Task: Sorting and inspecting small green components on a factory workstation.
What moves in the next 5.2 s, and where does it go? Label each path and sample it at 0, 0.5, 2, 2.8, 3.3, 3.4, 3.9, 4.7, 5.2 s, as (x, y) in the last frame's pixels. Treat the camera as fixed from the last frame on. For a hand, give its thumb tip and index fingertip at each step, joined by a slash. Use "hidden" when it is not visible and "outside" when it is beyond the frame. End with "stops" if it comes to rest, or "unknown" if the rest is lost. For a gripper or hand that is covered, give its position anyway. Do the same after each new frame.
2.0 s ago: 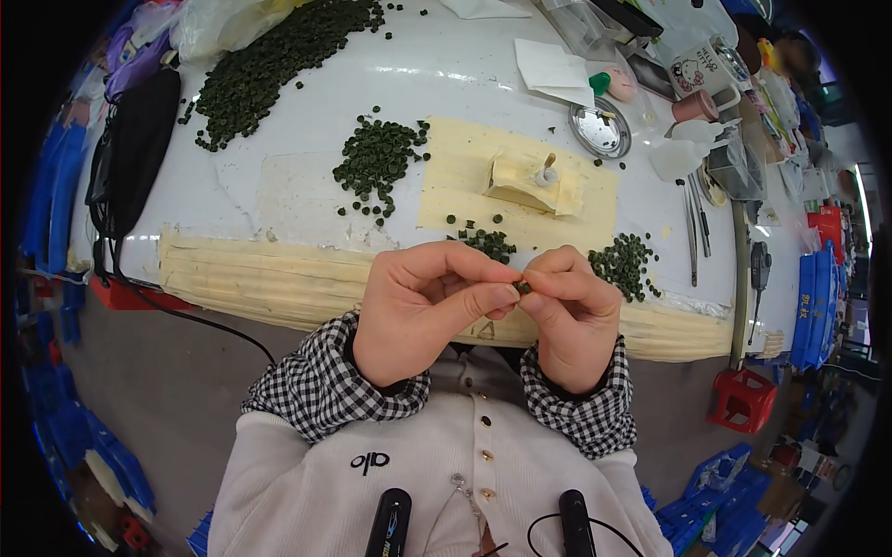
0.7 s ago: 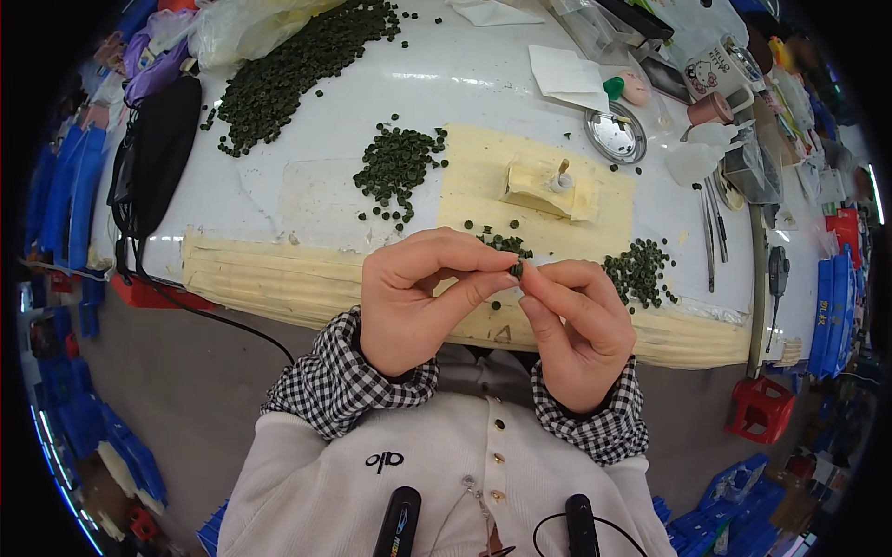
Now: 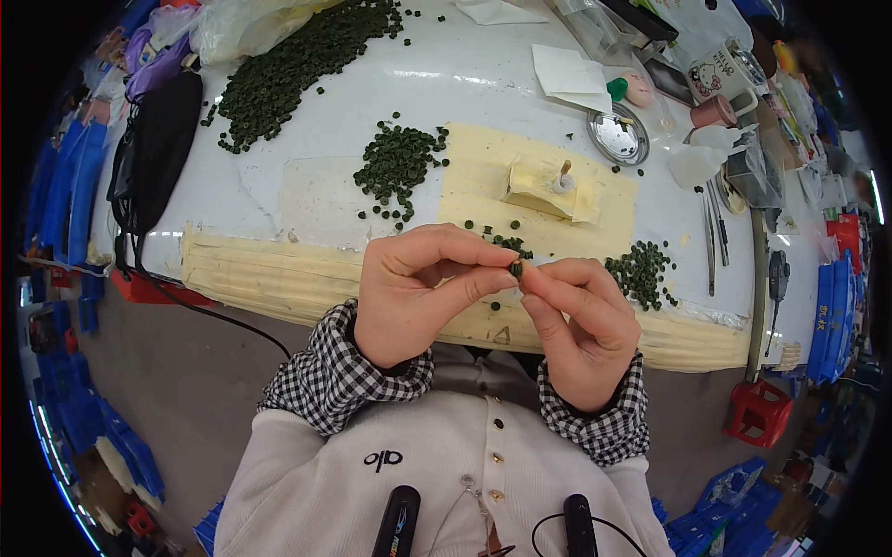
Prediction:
needle tool with wooden handle: (566, 170) (566, 170) (550, 237) (566, 176) stops
small green component: (516, 269) (513, 267) (506, 252) (503, 248) (501, 241) (500, 239) (506, 246) hidden hidden
left hand: (495, 284)/(507, 259) (491, 283)/(503, 258) (489, 266)/(499, 244) (486, 265)/(495, 242) (479, 257)/(488, 232) (479, 257)/(488, 233) (483, 260)/(491, 240) (399, 217)/(398, 206) (414, 229)/(412, 221)
right hand: (528, 299)/(522, 265) (523, 301)/(522, 263) (554, 235)/(551, 222) (579, 181)/(588, 168) (527, 279)/(515, 231) (522, 284)/(508, 233) (532, 283)/(522, 236) (575, 288)/(590, 288) (574, 287)/(573, 270)

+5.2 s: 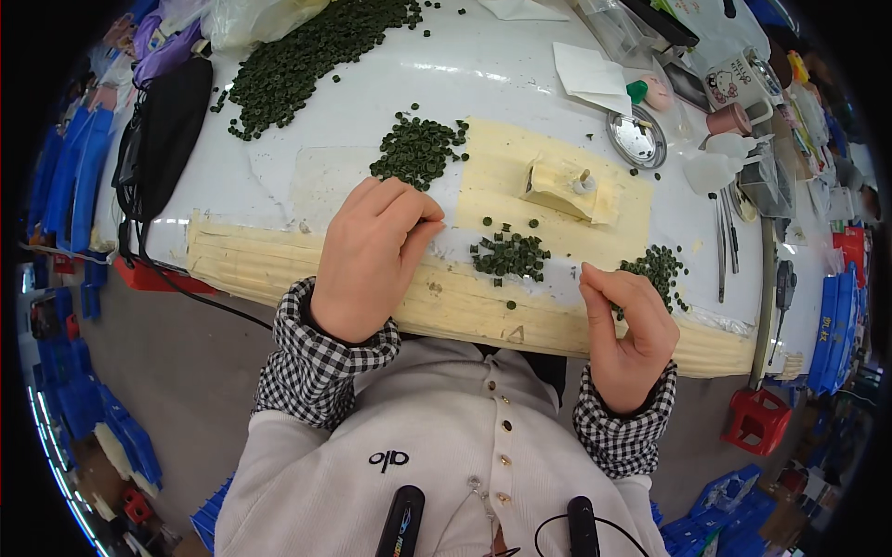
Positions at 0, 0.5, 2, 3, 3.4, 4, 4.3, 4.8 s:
left hand: (430, 223)/(429, 215) (425, 220)/(420, 212) (527, 281)/(538, 254) (525, 288)/(531, 271) (522, 276)/(527, 250) (518, 276)/(528, 252) (515, 274)/(530, 251) (517, 266)/(530, 248)
right hand: (590, 289)/(591, 272) (577, 296)/(578, 280) (546, 290)/(557, 259) (546, 294)/(550, 265) (547, 292)/(552, 256) (544, 296)/(549, 258) stops

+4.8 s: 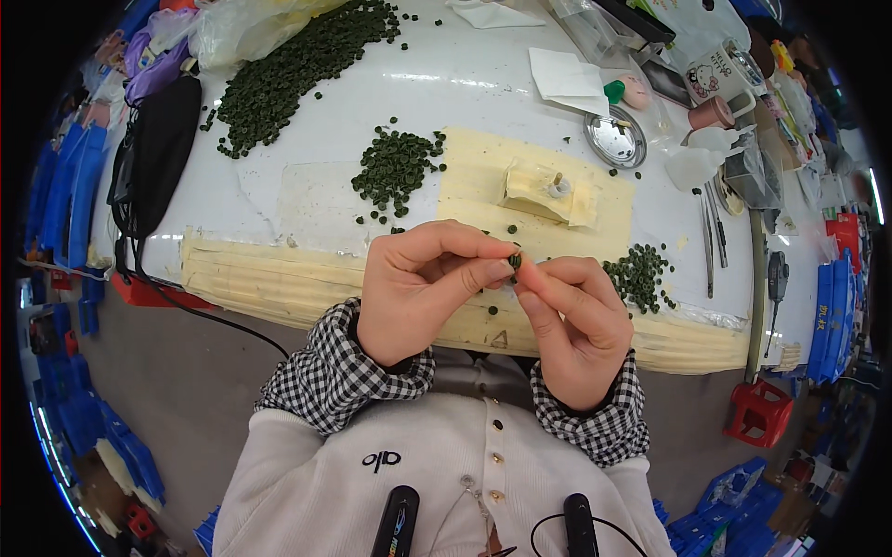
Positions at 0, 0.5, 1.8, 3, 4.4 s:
needle tool with wooden handle: (559, 180) (559, 180) (557, 223) (562, 182) (564, 172)
small green component: (514, 262) (514, 260) (508, 239) (506, 238) hidden
left hand: (495, 272)/(506, 253) (493, 271)/(504, 253) (489, 251)/(499, 226) (487, 245)/(497, 228) (455, 276)/(464, 264)
right hand: (523, 298)/(518, 261) (523, 298)/(518, 261) (570, 212)/(575, 198) (573, 179)/(587, 174) (633, 267)/(637, 249)

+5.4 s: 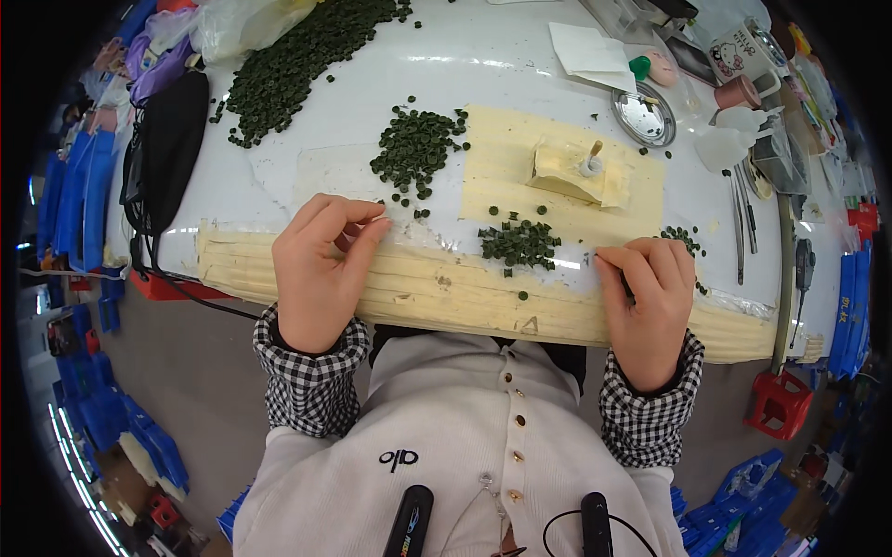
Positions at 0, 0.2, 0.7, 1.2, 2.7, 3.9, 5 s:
small green component: hidden hidden hidden (495, 254) (537, 276) (548, 266) (543, 261)
left hand: (377, 226)/(373, 212) (401, 227)/(396, 213) (401, 206)/(402, 195) (480, 259)/(497, 238) (521, 285)/(532, 257) (528, 274)/(533, 258) (523, 275)/(534, 253)
right hand: (608, 263)/(614, 256) (609, 270)/(621, 270) (600, 274)/(602, 260) (578, 296)/(592, 286) (563, 301)/(565, 269) (548, 305)/(549, 251) (548, 303)/(548, 260)

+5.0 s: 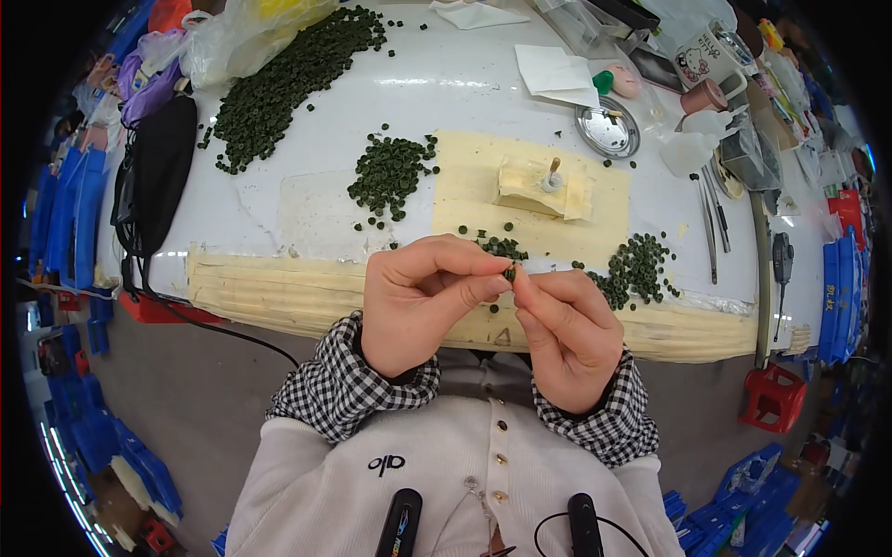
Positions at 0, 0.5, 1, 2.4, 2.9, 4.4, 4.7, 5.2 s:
needle tool with wooden handle: (555, 167) (555, 167) (555, 167) (559, 216) (544, 219) (554, 166) stops
small green component: (510, 274) (510, 271) (507, 271) (498, 242) (497, 244) (491, 246) (493, 246) (498, 250)
left hand: (493, 288)/(502, 268) (492, 285)/(500, 264) (490, 289)/(498, 264) (482, 257)/(486, 231) (482, 257)/(486, 234) (476, 258)/(485, 235) stops
right hand: (518, 314)/(513, 273) (521, 308)/(514, 268) (525, 303)/(512, 265) (560, 216)/(563, 203) (534, 227)/(539, 213) (516, 283)/(494, 236) (518, 281)/(498, 237) (516, 269)/(510, 238)

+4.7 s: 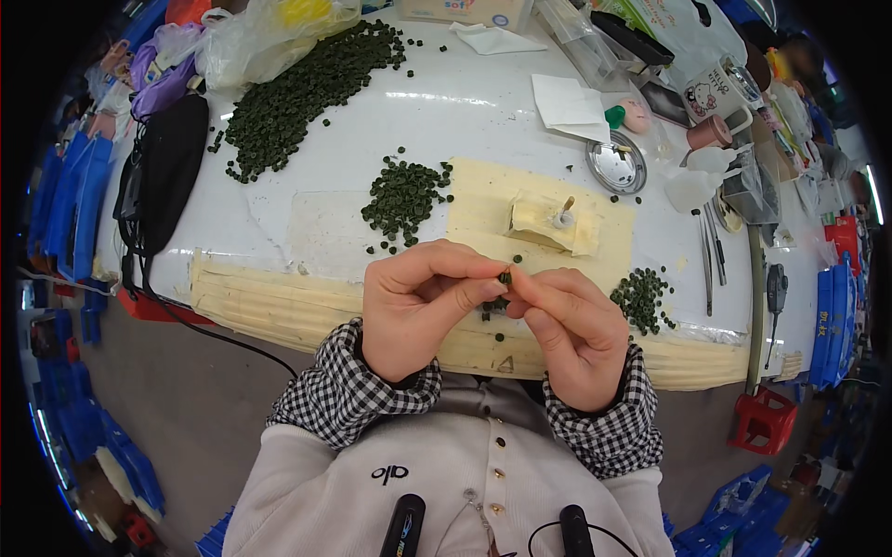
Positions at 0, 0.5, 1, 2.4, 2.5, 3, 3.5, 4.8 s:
small green component: (505, 278) (508, 283) (511, 277) (512, 274) (512, 275) (532, 267) (535, 269) hidden
left hand: (486, 290)/(497, 269) (487, 295)/(498, 274) (488, 296)/(501, 267) (492, 295)/(499, 270) (492, 295)/(498, 270) (506, 312)/(524, 263) (496, 308)/(523, 269) (427, 276)/(437, 255)

